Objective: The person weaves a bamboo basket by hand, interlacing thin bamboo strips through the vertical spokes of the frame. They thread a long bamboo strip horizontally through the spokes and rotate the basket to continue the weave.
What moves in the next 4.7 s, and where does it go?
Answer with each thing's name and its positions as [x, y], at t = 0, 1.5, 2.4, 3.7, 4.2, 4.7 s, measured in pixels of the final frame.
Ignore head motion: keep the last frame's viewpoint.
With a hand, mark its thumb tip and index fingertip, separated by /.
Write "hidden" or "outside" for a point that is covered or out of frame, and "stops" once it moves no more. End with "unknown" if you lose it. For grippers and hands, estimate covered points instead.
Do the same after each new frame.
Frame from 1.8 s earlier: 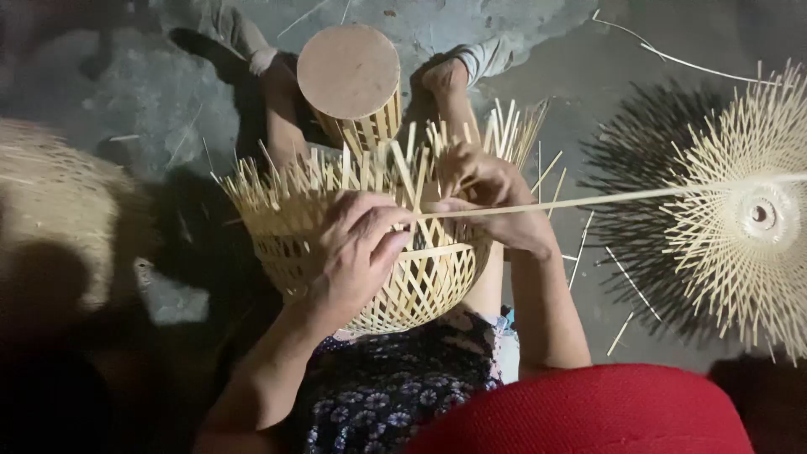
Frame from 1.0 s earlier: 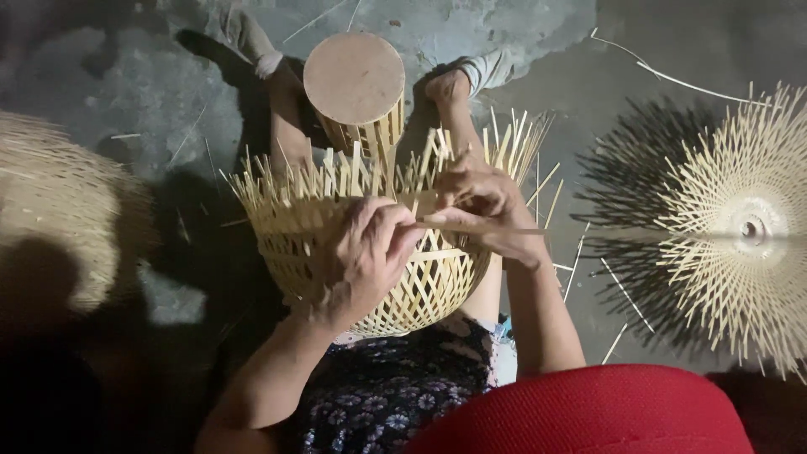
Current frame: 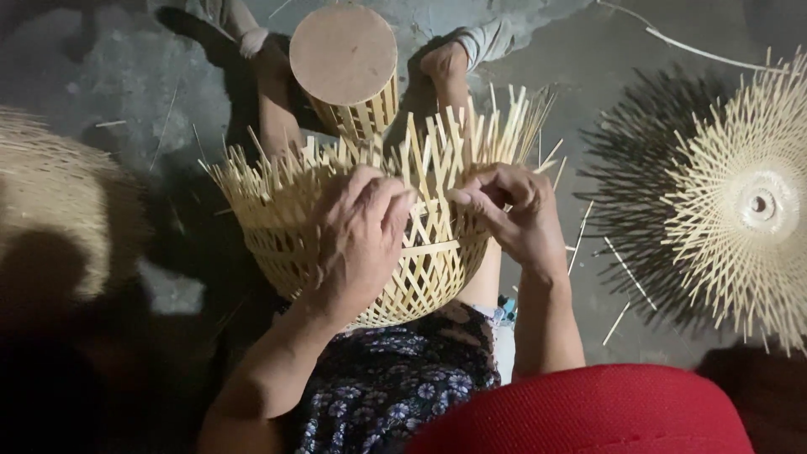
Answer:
woven bamboo basket: [376, 221] [366, 225] [365, 229] [367, 233] [346, 242] [339, 241]
long thin bamboo strip: [435, 202] [380, 216] [420, 211] [397, 222] [326, 252] [346, 241]
left hand: [413, 198]/[400, 193] [341, 255]/[289, 212] [382, 198]/[372, 186] [322, 238]/[308, 225] [247, 248]/[275, 243] [201, 223]/[210, 216]
right hand: [461, 193]/[464, 194] [445, 250]/[450, 204] [447, 254]/[451, 205] [455, 215]/[459, 207] [384, 256]/[392, 244] [396, 240]/[400, 239]

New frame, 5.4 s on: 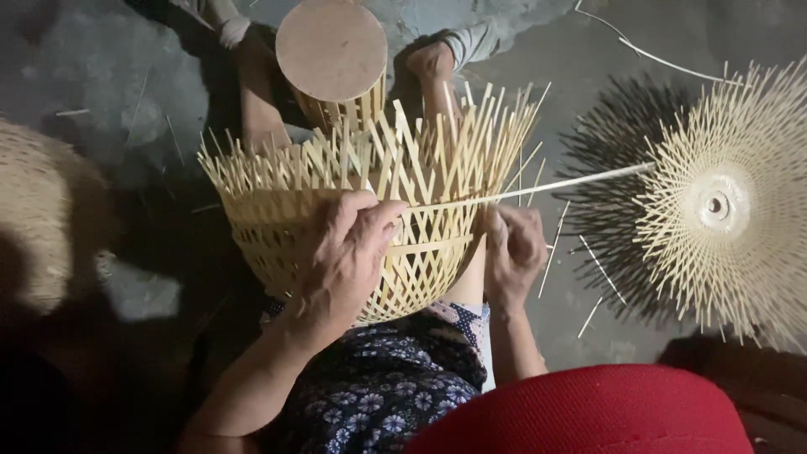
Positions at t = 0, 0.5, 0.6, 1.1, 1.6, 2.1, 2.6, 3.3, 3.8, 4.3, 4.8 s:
woven bamboo basket: [366, 217] [379, 213] [375, 211] [378, 213] [382, 214] [382, 212] [382, 211] [382, 215] [385, 212] stops
long thin bamboo strip: [530, 190] [594, 220] [585, 208] [580, 229] [580, 201] [587, 198] [501, 245] [507, 219] [596, 199] [591, 208] [554, 218]
left hand: [393, 226]/[396, 204] [399, 220]/[401, 202] [401, 219]/[402, 200] [401, 219]/[403, 201] [409, 215]/[390, 164] [403, 220]/[393, 176] [412, 214]/[397, 214] [427, 210]/[421, 195] [430, 209]/[423, 185] [430, 212]/[423, 191] [428, 216]/[420, 189]
right hand: [493, 219]/[491, 214] [437, 203]/[442, 176] [437, 207]/[437, 180] [413, 229]/[417, 194] [431, 218]/[444, 199] [429, 224]/[432, 189] [418, 213]/[431, 195] [460, 200]/[462, 180] [473, 197]/[476, 185] [447, 224]/[451, 188] [469, 202]/[464, 196]

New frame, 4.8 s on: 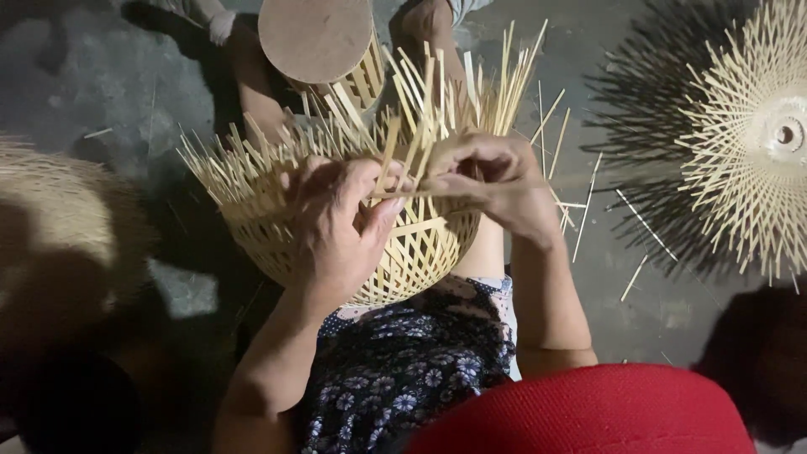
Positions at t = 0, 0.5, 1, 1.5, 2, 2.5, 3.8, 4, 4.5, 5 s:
woven bamboo basket: [353, 199] [352, 198] [351, 207] stops
long thin bamboo strip: [542, 184] [577, 155] [586, 169] [594, 182] [582, 167] [579, 184] [425, 160] [504, 146] [546, 137] [403, 185]
left hand: [404, 199]/[386, 172] [406, 199]/[393, 157] [405, 207]/[390, 166] [401, 202]/[375, 160] [371, 218]/[355, 186] [363, 207]/[352, 181] [378, 191]/[360, 192] [370, 198]/[361, 189] [374, 196]/[361, 187] [376, 176]/[360, 188]
right hand: [443, 179]/[437, 172] [430, 145]/[421, 135] [411, 189]/[406, 164] [402, 199]/[393, 157] [395, 180]/[382, 160] [405, 184]/[388, 149] [412, 192]/[404, 184] [405, 197]/[409, 204] [445, 162]/[452, 159] [431, 182]/[429, 176]

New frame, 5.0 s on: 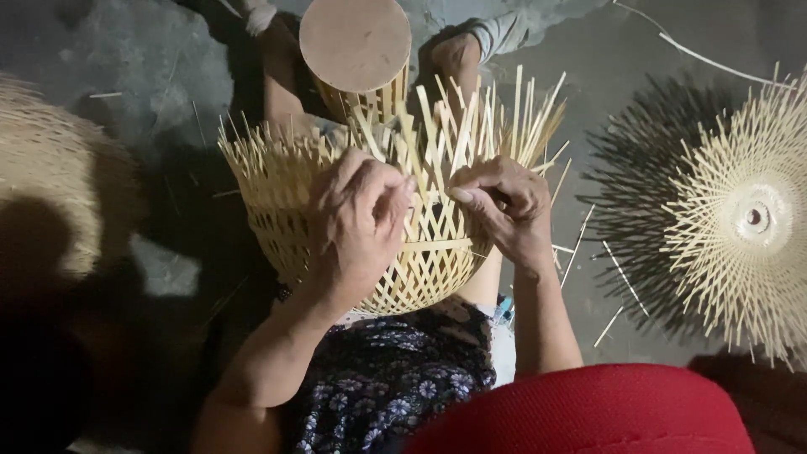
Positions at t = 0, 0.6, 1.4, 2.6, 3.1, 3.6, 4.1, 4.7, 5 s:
woven bamboo basket: [381, 212] [386, 208] [388, 205] [377, 220] [379, 216] [379, 215] [381, 215] [383, 216] [366, 222]
long thin bamboo strip: [435, 195] [425, 197] [413, 193] [423, 201] [425, 198] [429, 199] [435, 201] [395, 208] [382, 208]
left hand: [413, 183]/[397, 191] [391, 189]/[368, 165] [371, 221]/[348, 199] [389, 175]/[375, 142] [391, 171]/[370, 134] [406, 172]/[388, 142] [424, 175]/[411, 142] [361, 253]/[302, 203] [363, 255]/[306, 194]
right hand: [461, 197]/[459, 191] [455, 197]/[457, 195] [449, 263]/[453, 187] [440, 254]/[459, 197] [444, 223]/[461, 193] [445, 218]/[459, 193] [450, 203]/[456, 197] [455, 197]/[458, 200] [454, 193]/[457, 196]

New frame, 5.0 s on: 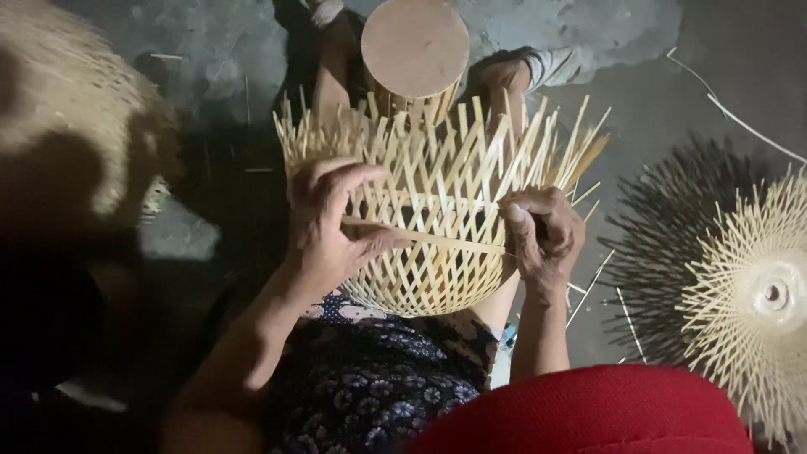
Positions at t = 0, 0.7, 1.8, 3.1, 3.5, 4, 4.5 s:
woven bamboo basket: [422, 212] [427, 209] [410, 231] [413, 223] [408, 225] [405, 219] [401, 218]
long thin bamboo strip: [441, 202] [559, 208] [593, 283] [556, 228] [546, 228] [591, 254] [613, 243]
left hand: [415, 242]/[379, 171] [435, 241]/[437, 199] [258, 215]/[246, 187] [403, 268]/[381, 172] [404, 274]/[381, 177] [414, 231]/[411, 216] [420, 229]/[407, 176]
right hand: [511, 204]/[512, 208] [549, 263]/[586, 246] [524, 270]/[552, 197] [541, 247]/[556, 189] [564, 242]/[617, 201] [457, 221]/[466, 182] [471, 209]/[455, 194]

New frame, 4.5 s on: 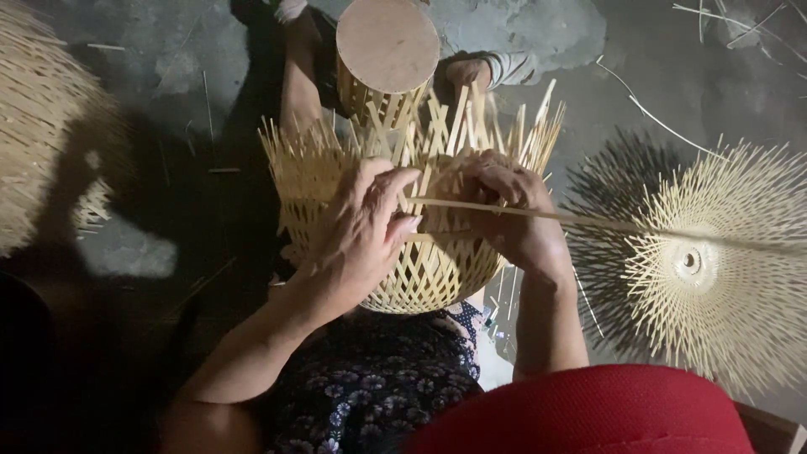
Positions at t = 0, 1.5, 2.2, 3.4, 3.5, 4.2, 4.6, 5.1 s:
long thin bamboo strip: [599, 222] [618, 226] [615, 247] [621, 238] [619, 238] [586, 231] [597, 228] [507, 220]
left hand: [417, 221]/[409, 168] [441, 215]/[439, 188] [448, 216]/[450, 179] [449, 218]/[452, 201] [449, 215]/[442, 200] [438, 216]/[428, 173] [412, 215]/[414, 188] [420, 217]/[405, 210]
right hand: [481, 196]/[464, 183] [525, 187]/[524, 186] [491, 205]/[488, 201] [461, 187]/[465, 176] [469, 177]/[461, 168] [457, 211]/[454, 166] [453, 205]/[442, 179] [427, 209]/[430, 148]

